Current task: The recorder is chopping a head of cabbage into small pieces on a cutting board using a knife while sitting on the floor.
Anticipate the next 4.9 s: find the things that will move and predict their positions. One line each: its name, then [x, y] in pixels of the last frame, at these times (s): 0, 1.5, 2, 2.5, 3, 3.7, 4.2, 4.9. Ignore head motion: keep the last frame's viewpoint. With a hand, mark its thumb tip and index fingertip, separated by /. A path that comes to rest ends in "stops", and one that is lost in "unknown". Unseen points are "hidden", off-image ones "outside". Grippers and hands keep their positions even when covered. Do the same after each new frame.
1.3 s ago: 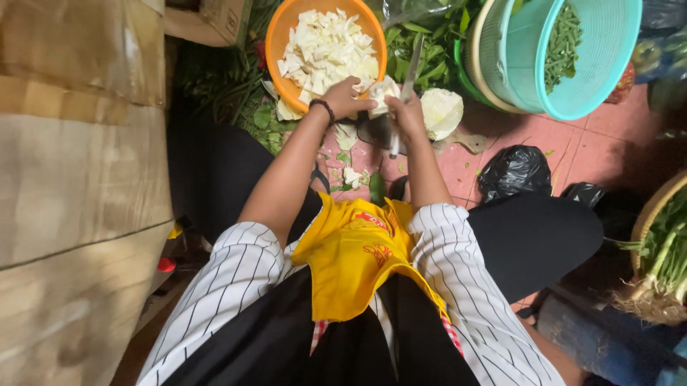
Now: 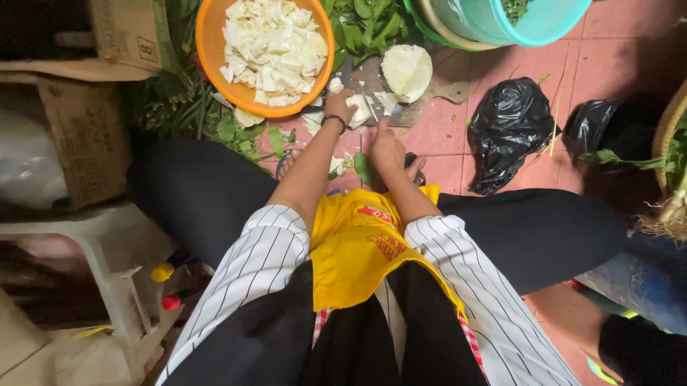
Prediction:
kitchen knife with white handle: [375, 114] [365, 120] [372, 113] [360, 121] [366, 112] [408, 116] [408, 115] [377, 121]
left hand: [357, 107]/[350, 93] [360, 110]/[344, 103] [352, 106]/[347, 101] [348, 105]/[339, 103] [343, 106]/[337, 94] [352, 110]/[355, 92] [325, 63]/[302, 28] [360, 99]/[363, 94]
right hand: [375, 130]/[382, 126] [366, 132]/[370, 122] [367, 126]/[377, 120] [364, 138]/[367, 128] [371, 132]/[376, 123] [409, 119]/[403, 110] [407, 117]/[405, 112] [380, 135]/[384, 132]

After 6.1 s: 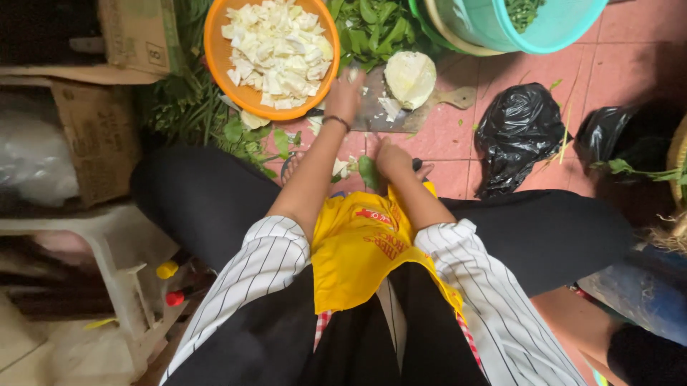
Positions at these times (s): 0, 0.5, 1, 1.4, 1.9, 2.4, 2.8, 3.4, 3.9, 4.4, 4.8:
kitchen knife with white handle: [379, 142] [375, 130] [381, 133] [354, 35] [273, 58] [269, 56] [270, 58] [265, 48] [265, 42] [297, 30] [292, 36]
small cabbage chunk: [353, 75] [336, 78] [326, 70] [309, 57] [242, 85] [242, 87] [246, 89] [247, 79] hidden hidden hidden
left hand: [353, 92]/[363, 74] [355, 83]/[350, 82] [339, 94]/[343, 86] [327, 66]/[315, 37] [261, 92]/[247, 59] [254, 90]/[241, 65] [249, 98]/[242, 68] [253, 84]/[245, 63] [232, 67]/[236, 48] [241, 58]/[230, 32] [226, 63]/[230, 57]
right hand: [381, 147]/[387, 147] [380, 156]/[387, 144] [379, 137]/[387, 137] [335, 51]/[346, 33] [260, 97]/[267, 76] [256, 94]/[263, 67] [264, 90]/[265, 67] [257, 75]/[259, 58] [257, 55]/[257, 54] [288, 54]/[284, 29] [279, 54]/[276, 31]

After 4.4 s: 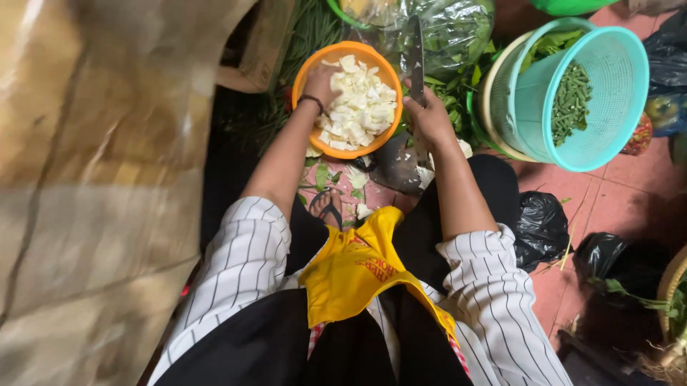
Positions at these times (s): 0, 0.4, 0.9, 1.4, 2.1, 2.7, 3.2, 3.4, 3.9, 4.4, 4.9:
kitchen knife with white handle: [416, 86] [413, 88] [413, 86] [406, 70] [392, 61] [388, 67] [395, 78] [392, 74] [403, 74] [406, 85] [422, 101]
small cabbage piece: hidden hidden hidden hidden [388, 38] [384, 59] [374, 69] [363, 67] [373, 78] [380, 69] hidden
left hand: [341, 93]/[342, 72] [321, 94]/[324, 91] [341, 86]/[339, 85] [329, 72]/[333, 64] [386, 45]/[391, 32] [375, 63]/[383, 52] [368, 79]/[380, 56] [368, 80]/[373, 57] [381, 89]/[370, 70] [372, 67]/[366, 61] [360, 78]/[363, 73]
right hand: [403, 101]/[405, 82] [399, 98]/[400, 81] [398, 99]/[403, 80] [410, 77]/[400, 78] [398, 78]/[404, 43] [393, 82]/[394, 55] [405, 74]/[389, 66] [400, 69]/[389, 62] [386, 68]/[388, 74] [397, 62]/[401, 73] [404, 84]/[407, 87]

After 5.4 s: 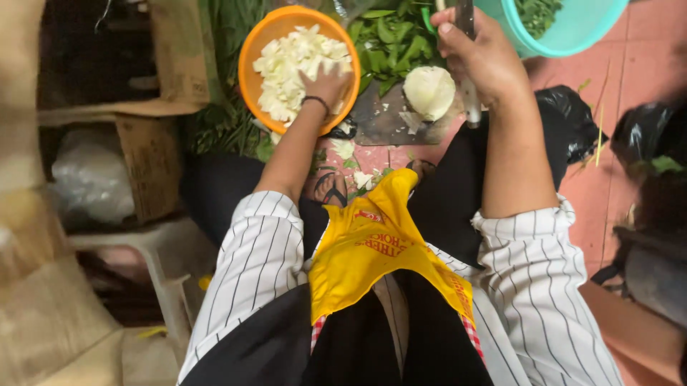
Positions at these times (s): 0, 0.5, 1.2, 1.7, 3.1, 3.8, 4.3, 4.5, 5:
kitchen knife with white handle: [466, 38] [551, 52] [475, 28] [384, 44] [384, 31] [411, 55] [362, 18] [358, 13] [341, 24]
large cabbage chunk: hidden hidden [346, 31] [348, 67] [333, 70] [376, 77] [355, 123] stops
torn clump of cabbage leaves: hidden hidden hidden hidden hidden [301, 44] [321, 28] [319, 37] [318, 47]
left hand: [347, 84]/[351, 76] [337, 59]/[343, 45] [354, 35]/[338, 12] [327, 46]/[340, 45] [310, 59]/[325, 46] [289, 31]/[301, 30] [316, 35]/[320, 8] [314, 43]/[318, 16] [328, 66]/[315, 32]
right hand: [445, 27]/[441, 20] [528, 39]/[526, 33] [450, 54]/[456, 35] [351, 70]/[357, 37] [358, 59]/[363, 34] [383, 72]/[404, 68] [338, 29]/[347, 17] [332, 30]/[333, 29] [322, 52]/[332, 46]

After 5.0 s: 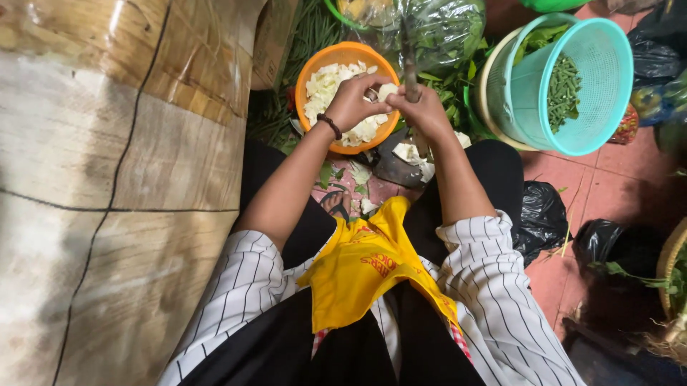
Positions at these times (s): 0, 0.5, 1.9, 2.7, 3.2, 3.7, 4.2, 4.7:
kitchen knife with white handle: [411, 81] [418, 82] [403, 86] [392, 81] [396, 78] [390, 84] [384, 89] [378, 95]
torn clump of cabbage leaves: [388, 92] [391, 92] [385, 97] [379, 93] [375, 92] [363, 75] [367, 81] [364, 86]
left hand: [390, 108]/[388, 81] [392, 105]/[389, 81] [382, 95]/[382, 89] [378, 95]/[374, 84] [368, 94]/[377, 79] [350, 70]/[346, 67] [362, 87]/[360, 87] [354, 78]/[356, 77]
right hand: [391, 96]/[397, 95] [396, 96]/[399, 91] [383, 102]/[384, 96] [383, 95]/[387, 93] [386, 89]/[385, 88] [368, 97]/[377, 67] [372, 91]/[372, 85] [383, 82]/[379, 94]

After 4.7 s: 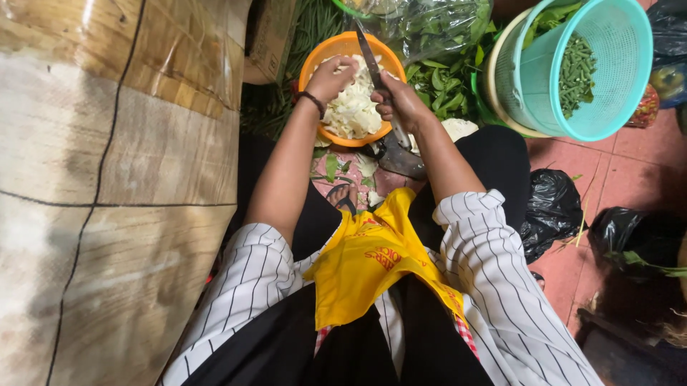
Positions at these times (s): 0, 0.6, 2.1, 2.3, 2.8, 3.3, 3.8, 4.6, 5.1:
kitchen knife with white handle: [379, 84] [390, 71] [389, 75] [387, 74] [396, 79] [478, 104] [496, 135] [418, 170] [419, 165]
large cabbage chunk: [412, 144] [412, 144] [412, 144] [412, 144] [412, 144] [412, 144] [436, 157] [445, 137] [436, 134]
left hand: [355, 67]/[356, 66] [371, 92]/[361, 79] [368, 81]/[363, 70] [353, 67]/[345, 52] [344, 108]/[347, 102] [403, 131]/[406, 127] [411, 159]/[418, 152] [415, 161]/[410, 141] [406, 159]/[401, 143]
right hand: [384, 69]/[380, 82] [374, 74]/[377, 81] [373, 85]/[378, 84] [371, 84]/[377, 81] [384, 86]/[395, 69] [460, 92]/[463, 82] [491, 139]/[492, 138] [417, 179]/[421, 179] [415, 179]/[420, 177]

